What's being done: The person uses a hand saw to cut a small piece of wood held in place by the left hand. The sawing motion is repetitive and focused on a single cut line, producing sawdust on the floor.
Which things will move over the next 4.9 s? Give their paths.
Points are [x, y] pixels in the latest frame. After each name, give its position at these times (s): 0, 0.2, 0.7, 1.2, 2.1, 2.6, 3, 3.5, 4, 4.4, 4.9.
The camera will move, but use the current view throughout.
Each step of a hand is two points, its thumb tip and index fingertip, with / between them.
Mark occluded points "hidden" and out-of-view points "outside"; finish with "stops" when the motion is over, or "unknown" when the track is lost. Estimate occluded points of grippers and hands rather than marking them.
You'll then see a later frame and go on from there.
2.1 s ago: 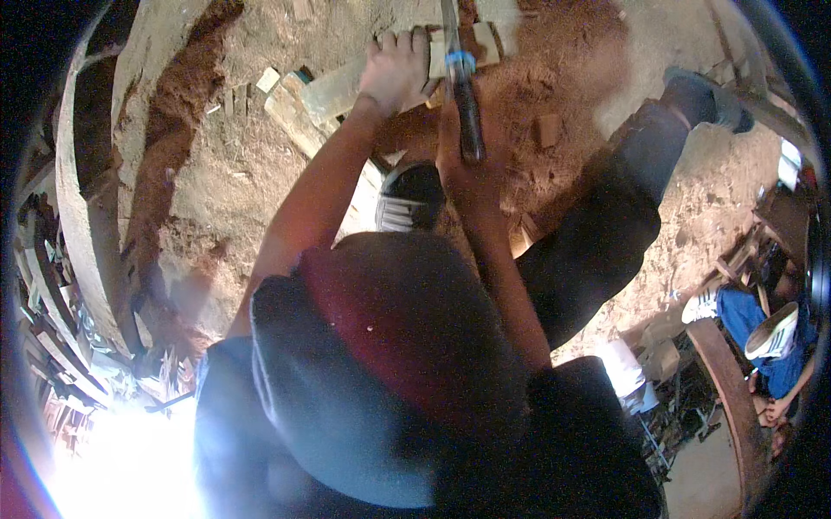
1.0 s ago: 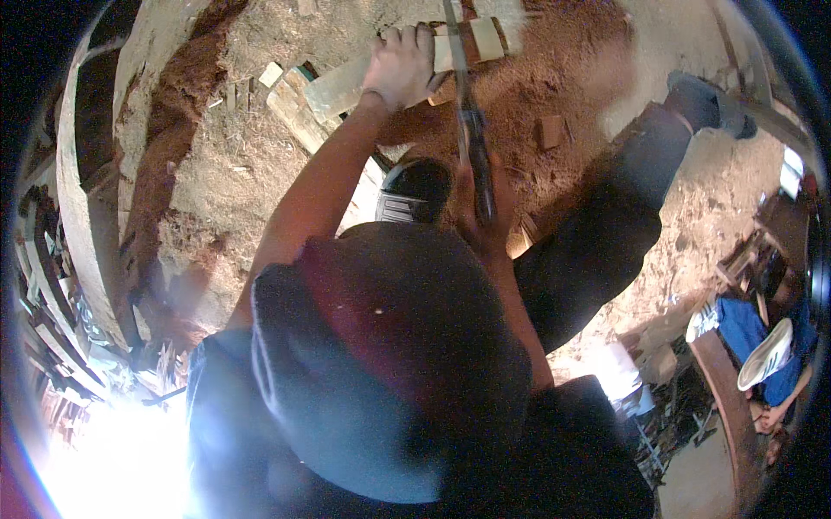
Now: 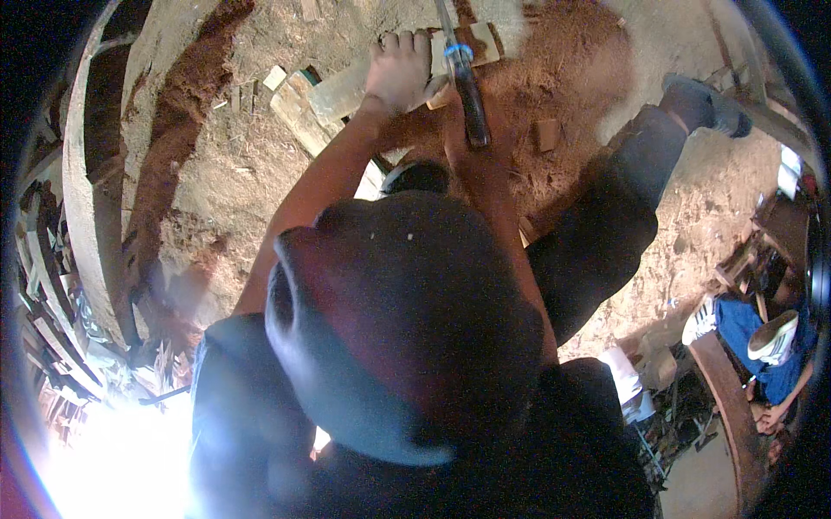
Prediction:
hand saw with blue band on dark handle: [458, 54] [467, 56] [462, 82] [472, 95] [454, 54] [496, 124] [489, 143] [486, 151] [470, 143] [468, 174] [456, 120]
left hand: [438, 76]/[416, 38] [420, 43]/[402, 38] [410, 26]/[387, 47] [414, 29]/[397, 44] [416, 50]/[397, 19] [443, 74]/[418, 29] [452, 68]/[405, 29] [441, 72]/[421, 23] [436, 75]/[417, 30] [437, 79]/[415, 33] [433, 73]/[410, 29]
right hand: [453, 96]/[456, 101] [460, 104]/[464, 116] [456, 127]/[464, 124] [470, 140]/[475, 140] [456, 99]/[462, 112] [505, 200]/[500, 212] [504, 242]/[501, 244] [498, 238]/[521, 212] [486, 227]/[488, 208] [476, 251]/[491, 230] [465, 187]/[473, 165]

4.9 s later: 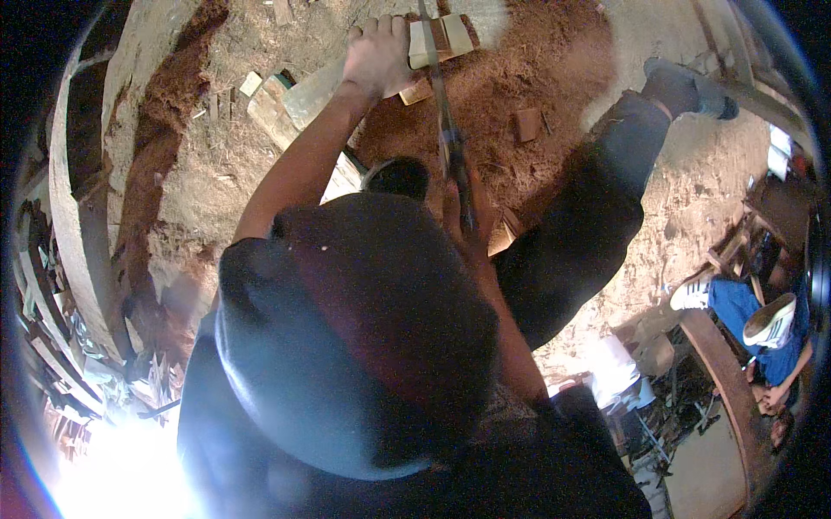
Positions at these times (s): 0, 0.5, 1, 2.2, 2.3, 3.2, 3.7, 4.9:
hand saw with blue band on dark handle: [444, 114] [444, 68] [449, 35] [456, 39] [455, 32] [449, 59] [451, 70] [447, 39]
left hand: [421, 68]/[397, 24] [428, 67]/[404, 24] [424, 68]/[406, 28] [409, 52]/[410, 26] [415, 50]/[412, 21] [412, 64]/[407, 46] [420, 67]/[413, 40] [414, 71]/[409, 37]
right hand: [454, 182]/[462, 159] [444, 135]/[446, 126] [450, 88]/[456, 76] [476, 90]/[463, 91] [467, 84]/[465, 90] [452, 123]/[450, 126] [448, 117]/[444, 134] [449, 83]/[444, 99]

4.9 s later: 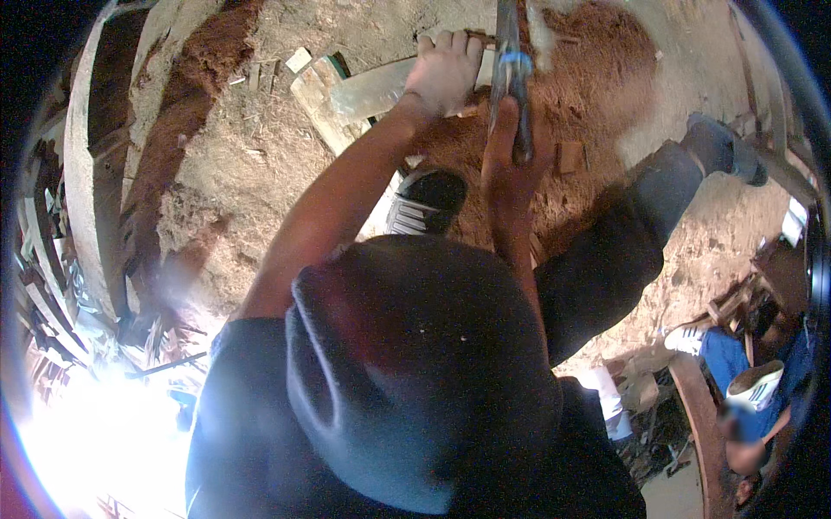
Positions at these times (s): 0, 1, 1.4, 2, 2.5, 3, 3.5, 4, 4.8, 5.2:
hand saw with blue band on dark handle: [513, 61] [514, 72] [508, 83] [507, 55] [486, 105] [495, 73] [502, 124] [546, 153] [562, 155] [535, 123]
curved pale wooden plank: [428, 75] [432, 76] [429, 75] [425, 70] [420, 69] [412, 70] [430, 78] [435, 72] [429, 69] [422, 58]
left hand: [465, 80]/[466, 45] [466, 72]/[467, 47] [469, 73]/[466, 45] [464, 82]/[457, 41] [444, 68]/[442, 40] [454, 78]/[441, 38] [475, 94]/[462, 43] [482, 91]/[471, 43] [477, 81]/[481, 56] [474, 61]/[474, 40]
right hand: [507, 107]/[497, 120] [499, 132]/[492, 143] [495, 141]/[487, 150] [482, 106]/[500, 89] [459, 164]/[483, 140] [473, 131]/[483, 115] [497, 151]/[497, 143] [560, 222]/[550, 205] [558, 234]/[550, 224] [526, 191]/[514, 185]

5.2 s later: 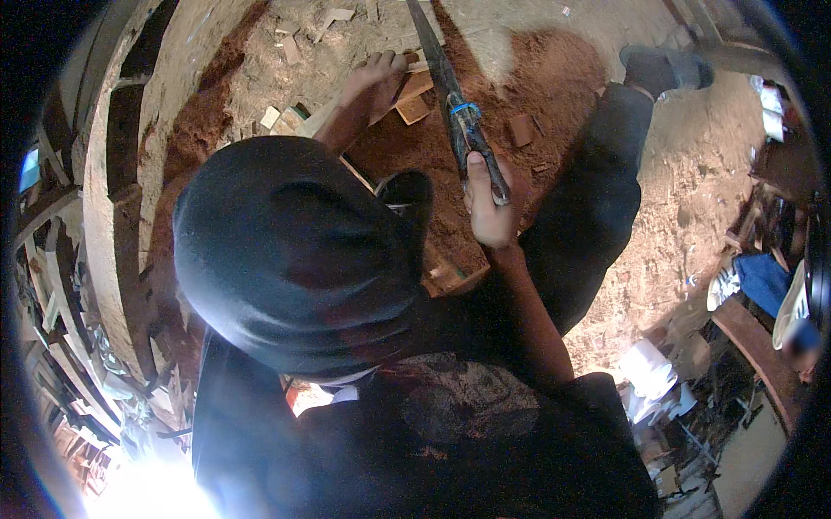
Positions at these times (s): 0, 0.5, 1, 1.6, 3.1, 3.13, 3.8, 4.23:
hand saw with blue band on dark handle: [454, 99] [450, 101] [447, 106] [433, 104] [458, 154] [458, 154] [456, 146] [463, 160]
left hand: [405, 79]/[399, 62] [401, 81]/[400, 69] [398, 85]/[404, 69] [398, 77]/[398, 62] [397, 77]/[401, 64] [396, 78]/[400, 64] [398, 79]/[405, 63] [385, 78]/[398, 60]
right hand: [468, 156]/[462, 159] [462, 153]/[461, 144] [459, 154]/[456, 150] [445, 152]/[444, 156] [476, 217]/[477, 207] [473, 214]/[473, 204] [465, 199]/[463, 190] [473, 217]/[474, 207]

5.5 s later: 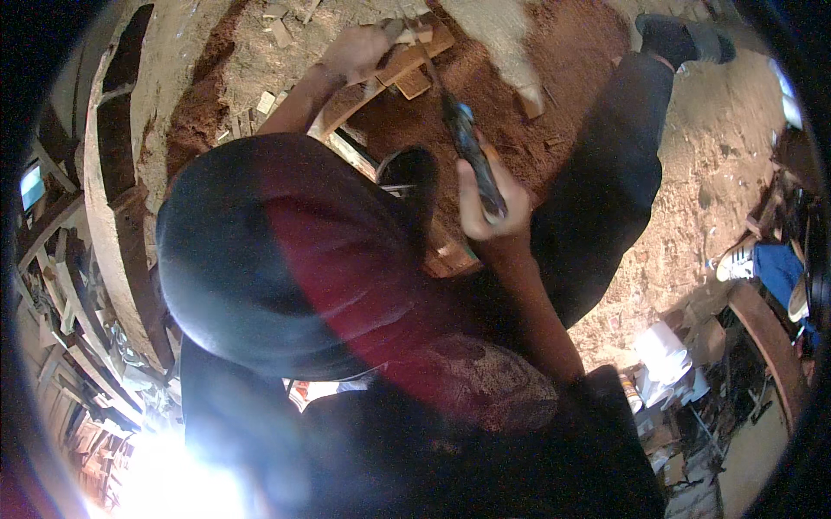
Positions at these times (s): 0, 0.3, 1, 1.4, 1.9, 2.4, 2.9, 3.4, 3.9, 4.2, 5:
hand saw with blue band on dark handle: [452, 104] [450, 101] [477, 91] [447, 66] [438, 59] [506, 161] [453, 67] [444, 60] [454, 91] [462, 95] [492, 165]
left hand: [378, 56]/[387, 26] [382, 56]/[388, 23] [399, 45]/[391, 26] [399, 50]/[399, 33] [398, 47]/[399, 32] [390, 40]/[390, 32] [385, 50]/[385, 45] [388, 48]/[386, 42] [385, 47]/[386, 38] [389, 45]/[393, 34] [393, 47]/[384, 29]
right hand: [462, 168]/[463, 149] [458, 175]/[463, 156] [490, 150]/[492, 138] [461, 106]/[455, 106] [453, 116]/[452, 93] [530, 243]/[538, 204] [466, 109]/[470, 120] [458, 104]/[463, 112] [473, 150]/[473, 131] [477, 160]/[484, 139] [516, 264]/[530, 215]

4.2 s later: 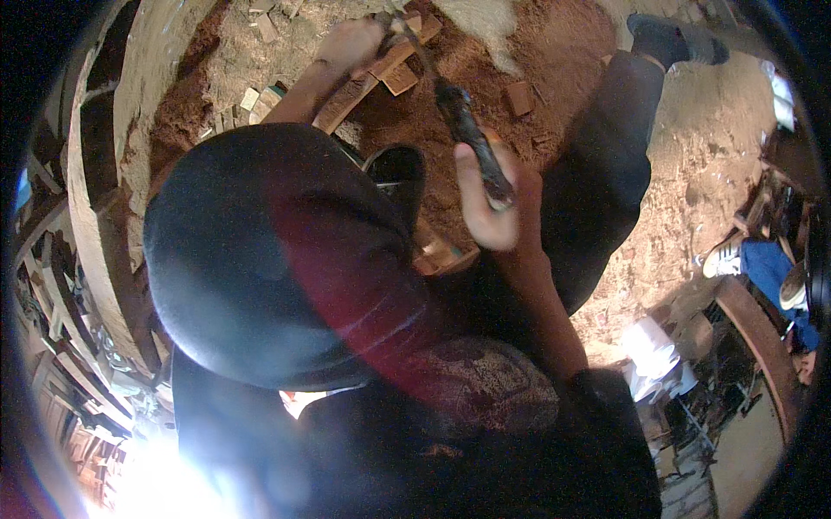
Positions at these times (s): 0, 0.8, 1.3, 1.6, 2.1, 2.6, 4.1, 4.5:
hand saw with blue band on dark handle: [448, 93] [478, 164] [489, 203] [488, 203] [486, 186] [506, 203] [489, 160] [623, 136]
curved pale wooden plank: [353, 61] [347, 60] [344, 59] [342, 63] [337, 65] [343, 62] [349, 74] [316, 82]
left hand: [373, 42]/[377, 30] [377, 44]/[369, 25] [352, 49]/[357, 31] [343, 52]/[347, 31] [356, 43]/[356, 33] [351, 47]/[357, 31] [387, 44]/[369, 36] [354, 46]/[331, 27]
right hand: [464, 160]/[470, 138] [503, 264]/[516, 214] [508, 294]/[521, 245] [502, 288]/[517, 238] [510, 275]/[521, 231] [526, 280]/[532, 237] [531, 242]/[530, 208] [630, 204]/[619, 184]

